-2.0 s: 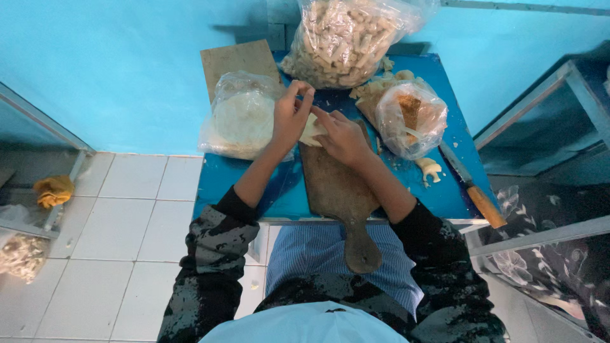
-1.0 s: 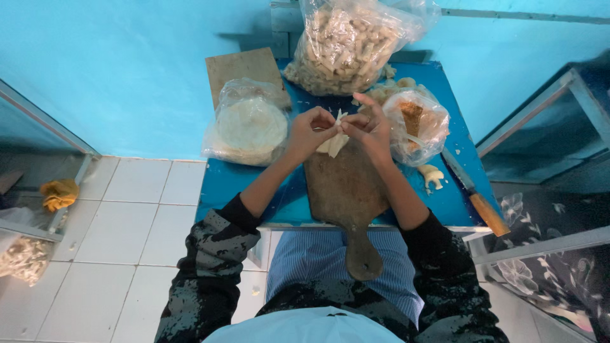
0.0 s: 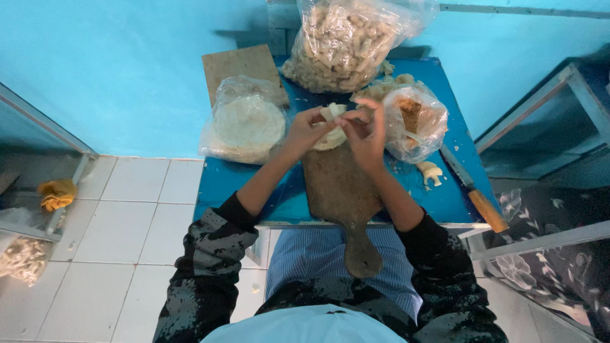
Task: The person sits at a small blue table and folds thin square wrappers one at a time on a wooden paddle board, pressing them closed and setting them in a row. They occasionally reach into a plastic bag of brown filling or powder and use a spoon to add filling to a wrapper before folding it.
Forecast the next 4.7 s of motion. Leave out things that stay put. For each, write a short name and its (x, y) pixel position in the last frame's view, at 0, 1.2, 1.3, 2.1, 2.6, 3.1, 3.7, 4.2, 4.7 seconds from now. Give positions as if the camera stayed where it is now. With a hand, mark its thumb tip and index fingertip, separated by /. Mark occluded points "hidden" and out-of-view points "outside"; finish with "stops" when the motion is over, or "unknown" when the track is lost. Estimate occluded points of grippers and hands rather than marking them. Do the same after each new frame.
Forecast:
thin pale wrapper: (335, 114) (353, 153) (346, 153) (349, 164) stops
thin pale wrapper: hidden (309, 114) (310, 114) (343, 131) (364, 142) (356, 157) (353, 162) stops
left hand: (337, 122)/(336, 118) (313, 104)/(318, 106) (314, 104)/(319, 106) (336, 124)/(339, 124) (352, 142)/(355, 146) (345, 162)/(342, 156) (347, 165)/(336, 154) (341, 146)/(344, 119) (347, 150)/(343, 144)
right hand: (341, 124)/(357, 102) (366, 155)/(358, 134) (353, 165)/(347, 146) (366, 135)/(360, 117) (371, 143)/(376, 109) (367, 158)/(367, 128) (365, 163)/(366, 128) (357, 151)/(363, 120) (364, 164)/(367, 119)

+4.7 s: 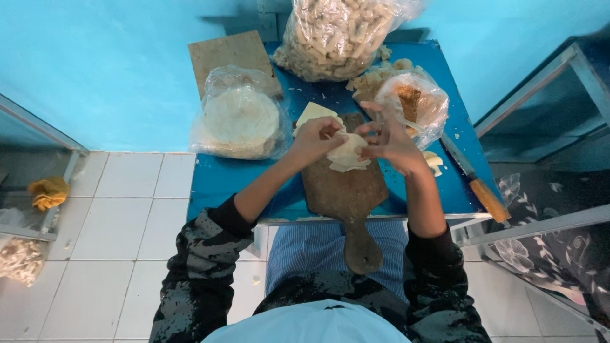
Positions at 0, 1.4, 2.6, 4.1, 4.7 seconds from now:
thin pale wrapper: (347, 150) (350, 163) stops
left hand: (344, 139)/(340, 134) (316, 114)/(313, 112) (343, 177)/(342, 173) (330, 183)/(335, 181) (369, 207)/(365, 194)
right hand: (362, 154)/(364, 107) (333, 148)/(329, 119) (346, 189)/(366, 153) (367, 180)/(362, 157) (375, 204)/(398, 180)

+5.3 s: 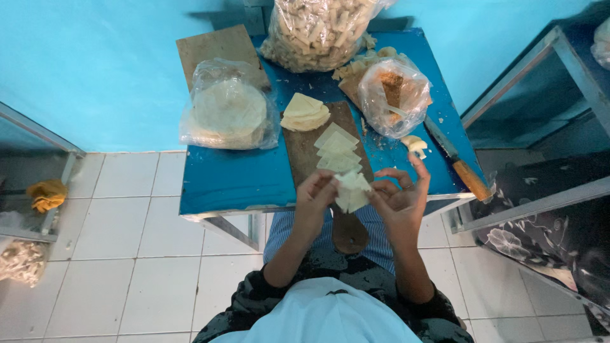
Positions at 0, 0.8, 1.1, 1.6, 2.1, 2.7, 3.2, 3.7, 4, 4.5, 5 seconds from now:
thin pale wrapper: (352, 193) (346, 191) (347, 203) (342, 176) (342, 174) stops
torn pale wrapper: (349, 181) (286, 156) (286, 156) (286, 156) (286, 156) (291, 148) (341, 192) (348, 185) (341, 184) stops
left hand: (335, 183)/(339, 181) (340, 189)/(341, 186) (344, 194)/(347, 187) (330, 177)/(326, 149) (330, 179)/(329, 152) (295, 159)/(294, 156) (339, 179)/(338, 175) (337, 188)/(336, 163) (326, 187)/(324, 164) (320, 172)/(316, 164) (312, 109)/(308, 95)
right hand: (368, 195)/(410, 156) (357, 202)/(373, 180) (356, 205)/(360, 166) (354, 174)/(369, 148) (357, 172)/(365, 146) (373, 174)/(384, 155) (340, 204)/(354, 167) (363, 181)/(374, 158) (354, 181)/(365, 158) (364, 179)/(375, 158) (373, 179)/(382, 161)

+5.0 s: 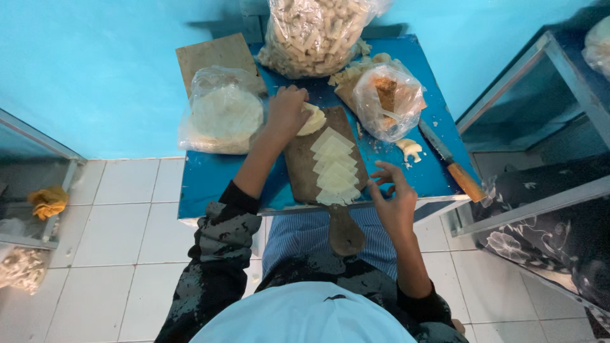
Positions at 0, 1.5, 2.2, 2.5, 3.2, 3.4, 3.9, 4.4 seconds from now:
thin pale wrapper: hidden (344, 181) (340, 201) stops
left hand: (310, 114)/(305, 101) (331, 188)/(328, 177) (320, 217)/(330, 207) (310, 208)/(320, 198) (331, 209)/(331, 201) stops
right hand: (370, 182)/(379, 164) (361, 190)/(367, 167) (397, 193)/(390, 172) (423, 172)/(414, 154) (363, 202)/(345, 186) (364, 199)/(346, 185) (363, 195)/(345, 177) (358, 195)/(341, 176)

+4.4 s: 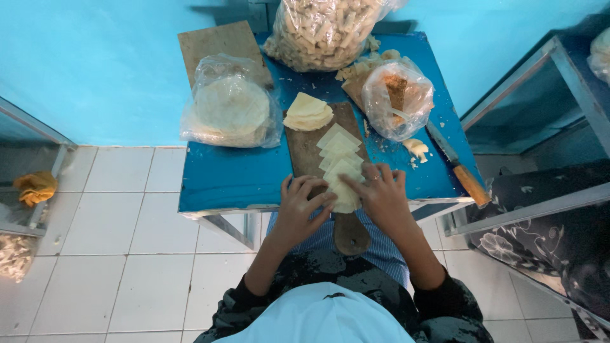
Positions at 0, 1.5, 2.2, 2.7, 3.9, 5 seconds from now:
left hand: (331, 207)/(333, 198) (331, 208)/(333, 199) (331, 208)/(333, 198) (332, 207)/(334, 198) (331, 205)/(333, 198) (327, 206)/(317, 195)
right hand: (360, 193)/(343, 174) (365, 170)/(348, 151) (359, 155)/(341, 134) (351, 138)/(346, 135) (407, 115)/(416, 95) (449, 108)/(468, 95)

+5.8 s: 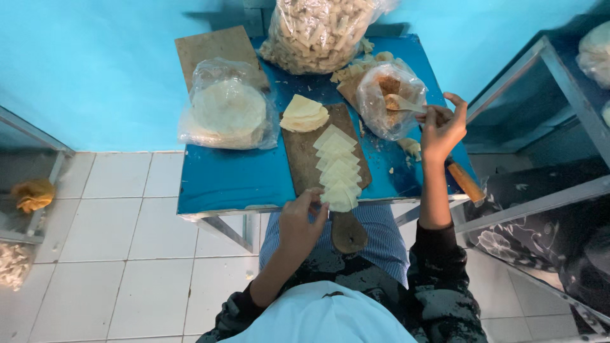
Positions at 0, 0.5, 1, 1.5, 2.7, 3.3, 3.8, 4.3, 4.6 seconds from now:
small plastic spoon: (404, 105) (407, 104) (404, 133) (354, 194) (355, 196) (359, 194) (410, 107) hidden hidden
right hand: (434, 108)/(446, 95) (438, 109)/(450, 96) (436, 138)/(453, 126) (390, 194)/(402, 182) (393, 197)/(405, 190) (392, 194)/(405, 183) (432, 116)/(446, 100) (352, 207)/(366, 190) (350, 207)/(367, 188)

